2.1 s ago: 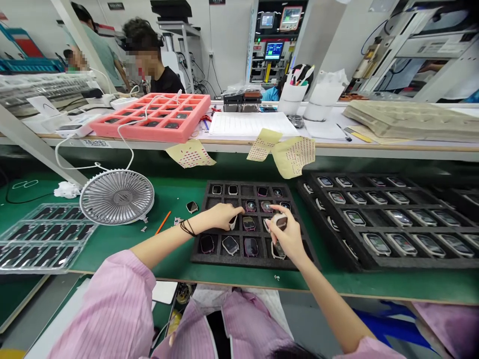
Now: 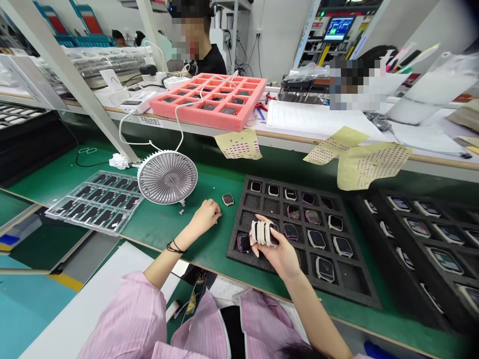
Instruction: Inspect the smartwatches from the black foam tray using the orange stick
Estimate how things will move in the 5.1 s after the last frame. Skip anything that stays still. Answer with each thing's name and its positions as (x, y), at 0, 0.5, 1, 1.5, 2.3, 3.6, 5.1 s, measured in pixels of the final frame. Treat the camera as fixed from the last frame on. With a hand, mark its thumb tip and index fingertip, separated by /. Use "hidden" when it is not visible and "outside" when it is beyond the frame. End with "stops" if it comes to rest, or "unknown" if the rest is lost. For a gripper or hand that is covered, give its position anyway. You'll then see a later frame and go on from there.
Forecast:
left hand: (219, 214)/(219, 215) (251, 222)/(246, 223) (257, 228)/(254, 224) (244, 231)/(242, 222) (244, 223)/(241, 220) (237, 222)/(239, 212) (260, 229)/(264, 223)
right hand: (268, 227)/(255, 215) (269, 228)/(264, 211) (269, 237)/(262, 215) (266, 236)/(258, 213) (270, 233)/(266, 212) (267, 231)/(276, 211) (265, 236)/(275, 213)

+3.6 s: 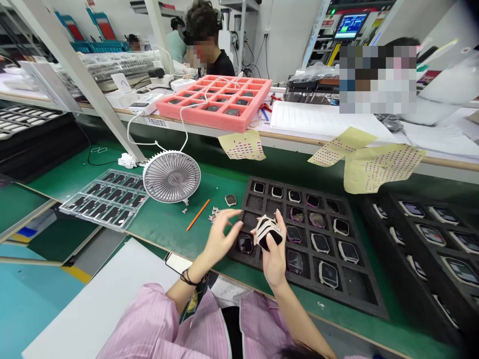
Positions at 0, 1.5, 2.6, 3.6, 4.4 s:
left hand: (238, 223)/(240, 212) (260, 229)/(265, 224) (217, 215)/(217, 214) (221, 216)/(222, 217) (254, 220)/(255, 218)
right hand: (267, 232)/(277, 212) (265, 237)/(276, 214) (258, 235)/(265, 214) (264, 232)/(270, 212) (267, 231)/(274, 212)

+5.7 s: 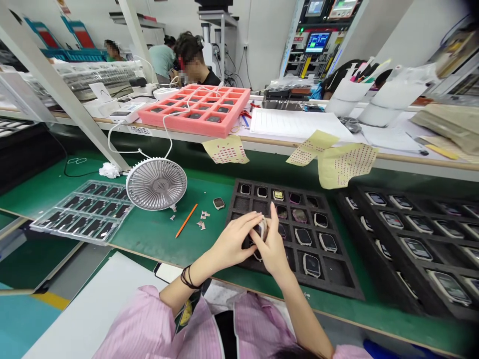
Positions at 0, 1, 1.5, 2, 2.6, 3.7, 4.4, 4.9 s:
stack of silver smartwatches: (260, 230) (253, 244) (263, 241) (264, 245) (262, 243) (259, 202) stops
left hand: (254, 242)/(264, 220) (258, 255)/(264, 232) (250, 250)/(244, 223) (234, 234)/(241, 222) (240, 231)/(246, 221) (246, 202)/(252, 195) stops
right hand: (252, 228)/(271, 204) (248, 248)/(245, 236) (257, 242)/(254, 230) (259, 244)/(257, 233) (255, 246)/(254, 233) (254, 206)/(255, 198) stops

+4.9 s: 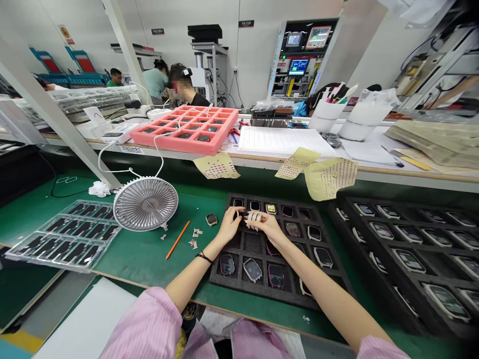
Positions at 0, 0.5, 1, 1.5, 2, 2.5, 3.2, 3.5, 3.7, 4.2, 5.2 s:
orange stick: (177, 240) (177, 240) (177, 240) (177, 240) (177, 240) (177, 240) (177, 240) (181, 234) (180, 234) (236, 248) (238, 246)
stack of silver smartwatches: (254, 217) (254, 217) (254, 217) (254, 216) (244, 224) (245, 238) hidden hidden hidden hidden hidden
silver smartwatch: (271, 208) (271, 208) (271, 208) (271, 208) (271, 208) (271, 208) (269, 207) (267, 207) (267, 207) (257, 232) (257, 233)
left hand: (239, 217)/(245, 210) (239, 217)/(245, 210) (239, 216)/(245, 210) (242, 220)/(249, 210) (245, 233)/(247, 215) (252, 254)/(253, 231) (233, 221)/(237, 215) (184, 235)/(184, 228) (176, 240)/(179, 235) (235, 247)/(241, 253) (236, 246)/(242, 253)
right hand: (246, 222)/(247, 214) (246, 223)/(247, 214) (246, 224)/(248, 214) (247, 222)/(247, 213) (250, 213)/(240, 216) (249, 212)/(244, 208) (270, 203)/(272, 210) (266, 203)/(266, 202) (267, 202)/(264, 201) (256, 220)/(251, 222) (258, 224)/(253, 223)

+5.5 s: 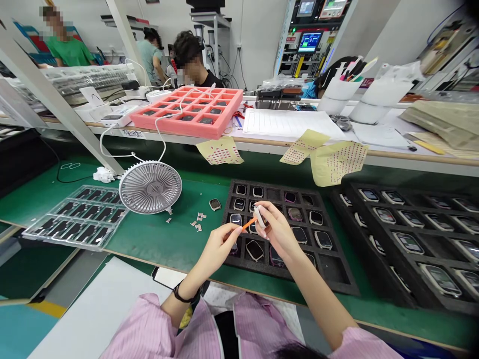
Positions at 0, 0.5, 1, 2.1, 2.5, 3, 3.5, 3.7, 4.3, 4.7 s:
orange stick: (242, 228) (244, 229) (245, 230) (100, 228) (88, 214) (189, 200) (207, 201) (213, 204) (72, 233) (96, 231)
silver smartwatch: (260, 216) (261, 219) (260, 220) (257, 230) (248, 234) (221, 249) (223, 257) (224, 257) (231, 253) (230, 253)
left hand: (242, 228)/(247, 235) (242, 229)/(247, 235) (245, 229)/(248, 237) (112, 226)/(111, 235) (96, 211)/(97, 215) (199, 202)/(212, 215) (212, 206)/(224, 216) (219, 210)/(229, 219) (84, 231)/(85, 236) (108, 236)/(104, 238)
right hand: (258, 207)/(255, 207) (258, 205)/(255, 208) (257, 207)/(250, 209) (259, 217)/(261, 219) (244, 233)/(245, 226) (215, 248)/(210, 245) (215, 254)/(211, 255) (214, 253)/(208, 254) (227, 252)/(226, 250) (226, 252)/(226, 248)

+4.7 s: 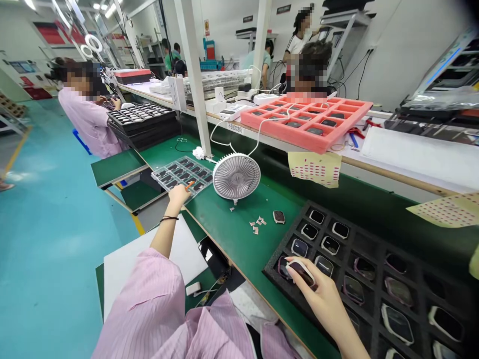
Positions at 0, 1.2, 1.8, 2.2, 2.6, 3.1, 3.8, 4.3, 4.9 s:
orange stick: (186, 187) (277, 293) (273, 288) (279, 285) (283, 271) (285, 279) (285, 278) (284, 274) (287, 278)
silver smartwatch: (302, 272) (303, 258) (301, 259) (300, 277) (295, 270) (292, 276) stops
left hand: (190, 195)/(187, 195) (277, 266)/(288, 268) (284, 273)/(281, 271) (299, 288)/(294, 274) (293, 290)/(293, 265) (291, 295)/(296, 275) (290, 291)/(292, 274) (292, 287)/(293, 269) (291, 287)/(295, 269)
right hand: (288, 267)/(285, 262) (304, 249)/(296, 239) (302, 250)/(290, 239) (294, 265)/(284, 255) (290, 267)/(284, 254) (289, 271)/(289, 246) (286, 269)/(285, 246) (291, 268)/(286, 249) (290, 271)/(285, 250)

